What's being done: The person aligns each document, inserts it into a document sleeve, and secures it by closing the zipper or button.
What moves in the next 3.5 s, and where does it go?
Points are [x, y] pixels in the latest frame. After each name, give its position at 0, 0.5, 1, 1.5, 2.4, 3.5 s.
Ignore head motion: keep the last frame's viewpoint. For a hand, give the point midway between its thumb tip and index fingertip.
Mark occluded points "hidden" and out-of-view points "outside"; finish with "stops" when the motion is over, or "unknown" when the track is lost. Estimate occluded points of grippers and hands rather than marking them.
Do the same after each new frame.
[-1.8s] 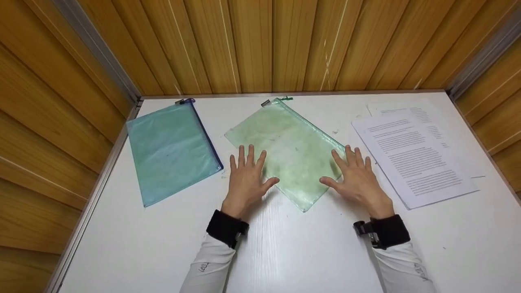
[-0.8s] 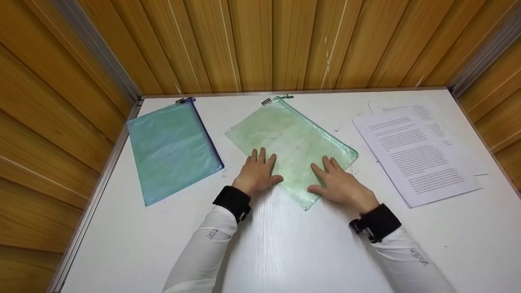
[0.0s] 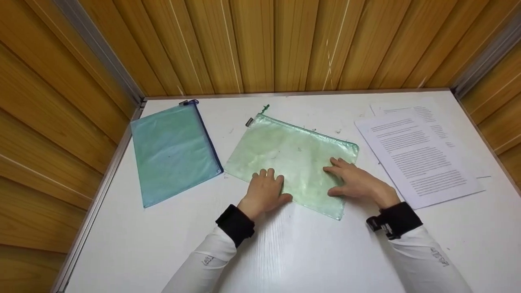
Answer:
light green zipper document sleeve: [294, 163] [295, 164] [298, 166] [300, 167] [300, 173] [301, 184]
left hand: [289, 190] [262, 169] [262, 179] [265, 190] [269, 179] [272, 187]
right hand: [330, 183] [332, 182] [335, 184] [339, 180] [341, 176] [351, 155]

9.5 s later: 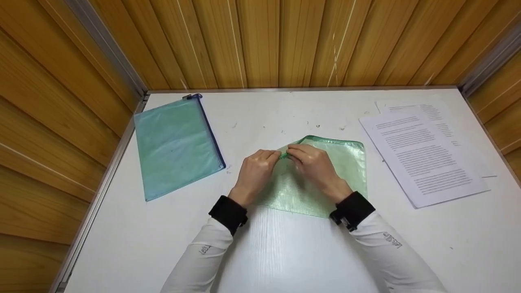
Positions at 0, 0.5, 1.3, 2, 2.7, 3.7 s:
light green zipper document sleeve: [309, 176] [308, 177] [309, 185] [306, 189] [300, 187] [294, 187]
left hand: [282, 157] [281, 157] [275, 156] [268, 154] [256, 149] [246, 148]
right hand: [292, 156] [296, 154] [314, 151] [334, 152] [359, 152] [373, 154]

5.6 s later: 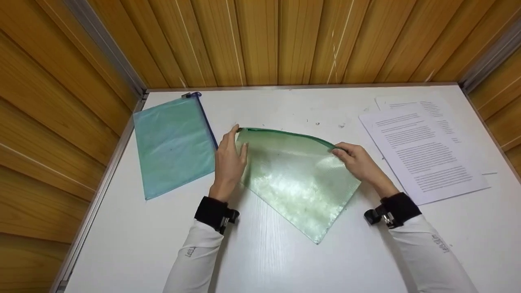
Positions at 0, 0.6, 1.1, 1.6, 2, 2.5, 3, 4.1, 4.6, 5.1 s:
light green zipper document sleeve: hidden [304, 146] [306, 143] [303, 149] [298, 153] [296, 154] [295, 154] [284, 153] [278, 153] [278, 153]

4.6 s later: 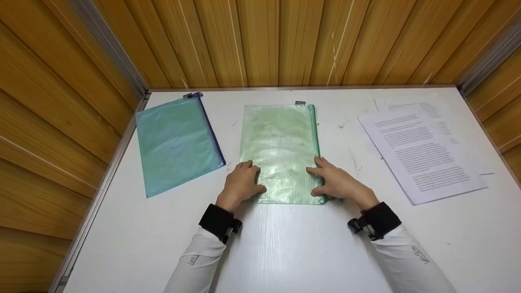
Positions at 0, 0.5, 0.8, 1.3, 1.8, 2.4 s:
left hand: [267, 182] [286, 183] [301, 182] [307, 184] stops
right hand: [314, 184] [316, 178] [317, 182] [326, 173] [389, 160] [395, 168]

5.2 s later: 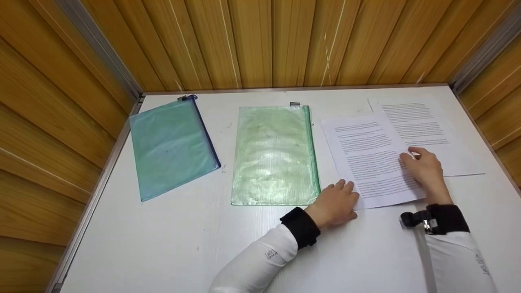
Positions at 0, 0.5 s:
right hand: [414, 152] [418, 162]

